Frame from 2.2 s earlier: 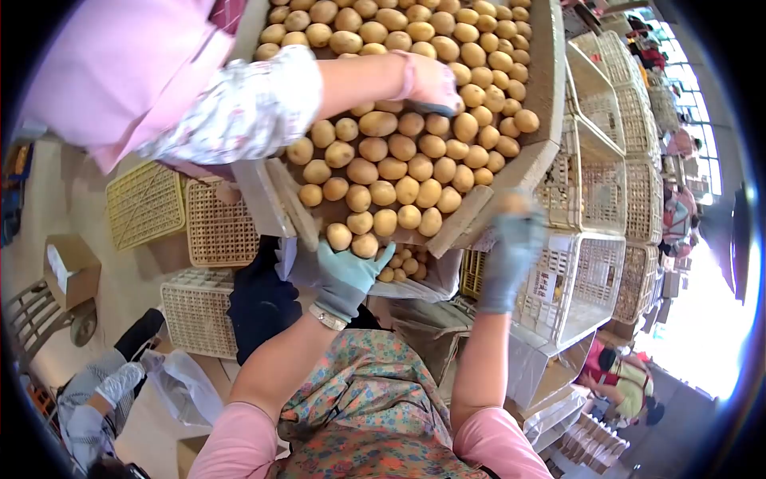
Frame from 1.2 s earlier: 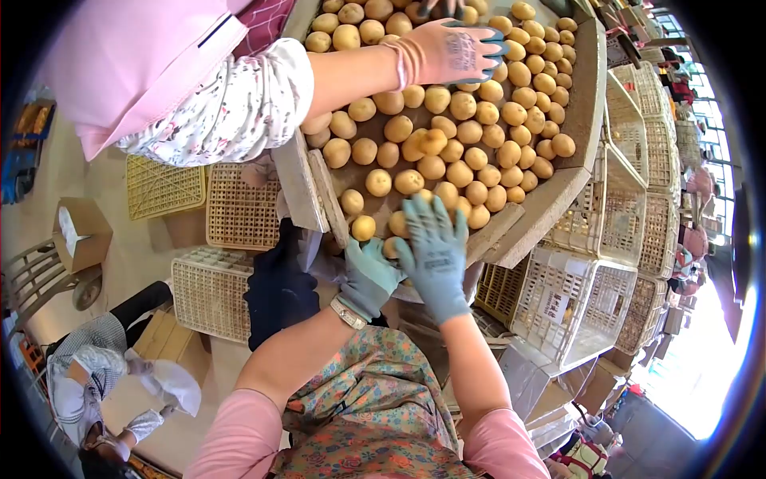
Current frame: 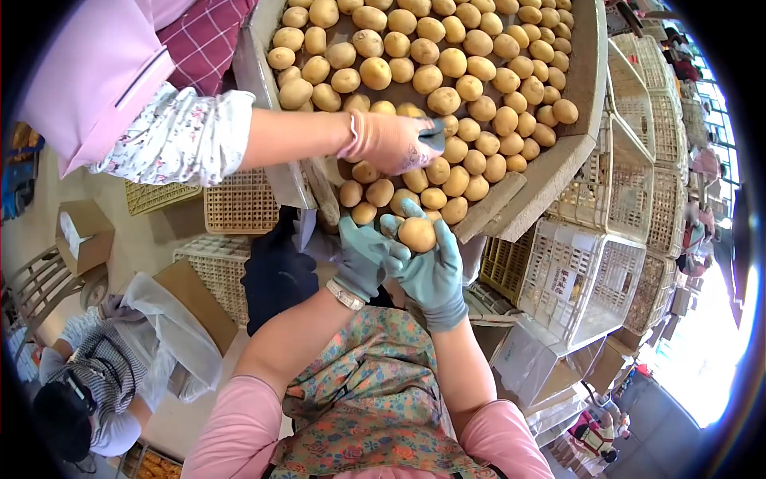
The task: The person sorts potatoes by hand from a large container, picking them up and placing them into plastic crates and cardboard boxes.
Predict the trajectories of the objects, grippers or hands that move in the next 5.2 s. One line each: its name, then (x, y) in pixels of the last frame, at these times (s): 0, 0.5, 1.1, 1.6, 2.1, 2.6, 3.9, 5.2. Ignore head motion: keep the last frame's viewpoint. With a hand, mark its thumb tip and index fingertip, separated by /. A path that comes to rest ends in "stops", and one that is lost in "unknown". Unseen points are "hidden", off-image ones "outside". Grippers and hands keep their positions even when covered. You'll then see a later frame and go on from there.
round yellow potato: (416, 234) (400, 255) (425, 251) hidden hidden hidden hidden hidden
left hand: (340, 207)/(402, 208) (369, 218)/(403, 213) (361, 213)/(393, 202) (348, 211)/(374, 196) (352, 205)/(381, 189) (353, 204)/(384, 188) (348, 201)/(384, 186) (405, 157)/(440, 147)
right hand: (444, 222)/(407, 200) (385, 277)/(414, 207) (405, 253)/(407, 237) (378, 191)/(381, 170) (369, 205)/(370, 167) (565, 267)/(558, 241) (466, 177)/(417, 158) (407, 200)/(413, 166)

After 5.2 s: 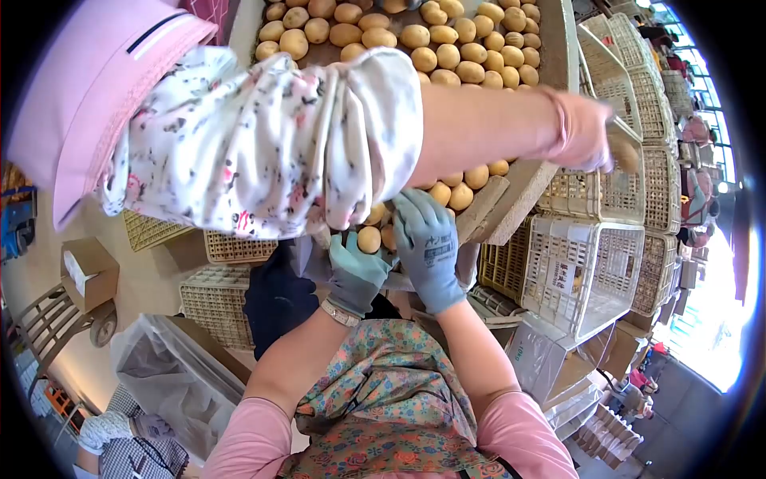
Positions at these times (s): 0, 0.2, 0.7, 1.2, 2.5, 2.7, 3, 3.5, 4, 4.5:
blemished yellow potato: hidden hidden (389, 187) (612, 214) hidden hidden hidden hidden hidden hidden
left hand: (386, 177)/(419, 163) (358, 218)/(379, 208) (348, 228)/(369, 210) (340, 225)/(376, 206) (386, 53)/(416, 54) (363, 173)/(386, 162) (345, 230)/(372, 210) (353, 232)/(375, 213) (341, 231)/(370, 218) (343, 227)/(370, 212)
right hand: (393, 218)/(395, 185) (377, 166)/(372, 144) (416, 188)/(396, 169) (555, 236)/(549, 208) (366, 198)/(369, 164) (321, 184)/(316, 146) (393, 206)/(408, 171) (353, 175)/(349, 150) (351, 162)/(346, 152) (482, 245)/(489, 225)

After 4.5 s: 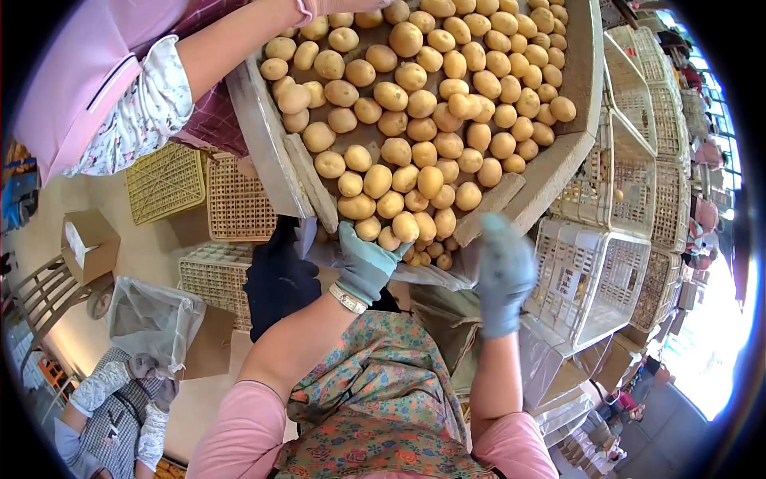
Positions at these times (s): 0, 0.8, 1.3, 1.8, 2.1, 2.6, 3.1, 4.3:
tan potato: hidden hidden (386, 185) (476, 330) (450, 278) hidden hidden hidden
pair of yellow potatoes: hidden hidden hidden hidden hidden hidden (426, 201) (451, 315)
left hand: (352, 211)/(380, 198) (353, 199)/(378, 182) (346, 210)/(388, 195) (350, 207)/(387, 189) (352, 208)/(391, 191) (356, 212)/(379, 198) (347, 207)/(382, 191) (349, 203)/(385, 188)
right hand: (494, 241)/(503, 221) (417, 198)/(432, 164) (388, 207)/(395, 174) (477, 329)/(477, 318) (436, 268)/(435, 260) (387, 167)/(383, 139) (449, 191)/(423, 164) (448, 323)/(450, 306)

